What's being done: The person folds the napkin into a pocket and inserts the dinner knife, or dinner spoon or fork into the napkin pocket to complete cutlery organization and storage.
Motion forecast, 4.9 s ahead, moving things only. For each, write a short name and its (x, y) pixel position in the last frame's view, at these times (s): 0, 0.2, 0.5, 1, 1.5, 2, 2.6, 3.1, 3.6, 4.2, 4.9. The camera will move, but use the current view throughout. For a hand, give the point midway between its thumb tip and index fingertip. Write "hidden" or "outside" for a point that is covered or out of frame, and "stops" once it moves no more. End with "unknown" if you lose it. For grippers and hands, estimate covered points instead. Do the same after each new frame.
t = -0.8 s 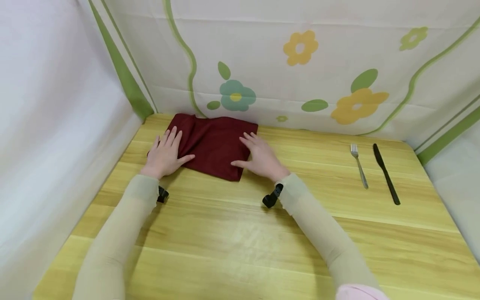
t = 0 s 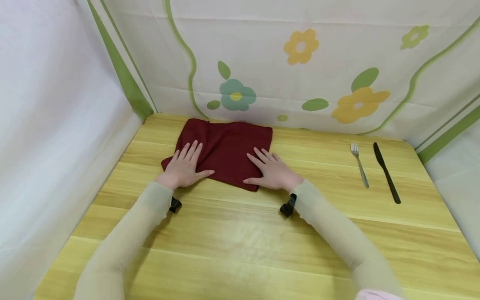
dark red cloth napkin: (223, 152) (238, 159) (255, 169) (267, 179) (274, 163) (274, 162) (271, 161) (263, 159) stops
left hand: (206, 157) (220, 165) (239, 180) (244, 184) (249, 166) (245, 149) (230, 146) (194, 148) (203, 137) (204, 140) (200, 131)
right hand: (246, 168) (262, 175) (282, 188) (300, 193) (310, 174) (319, 147) (323, 147) (329, 148) (327, 147) (329, 144) (341, 135)

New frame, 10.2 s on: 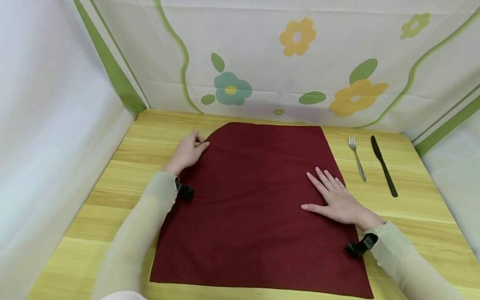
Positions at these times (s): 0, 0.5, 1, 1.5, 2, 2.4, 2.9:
left hand: (206, 144) (210, 145) (195, 147) (195, 147) (193, 121) (199, 121) unknown

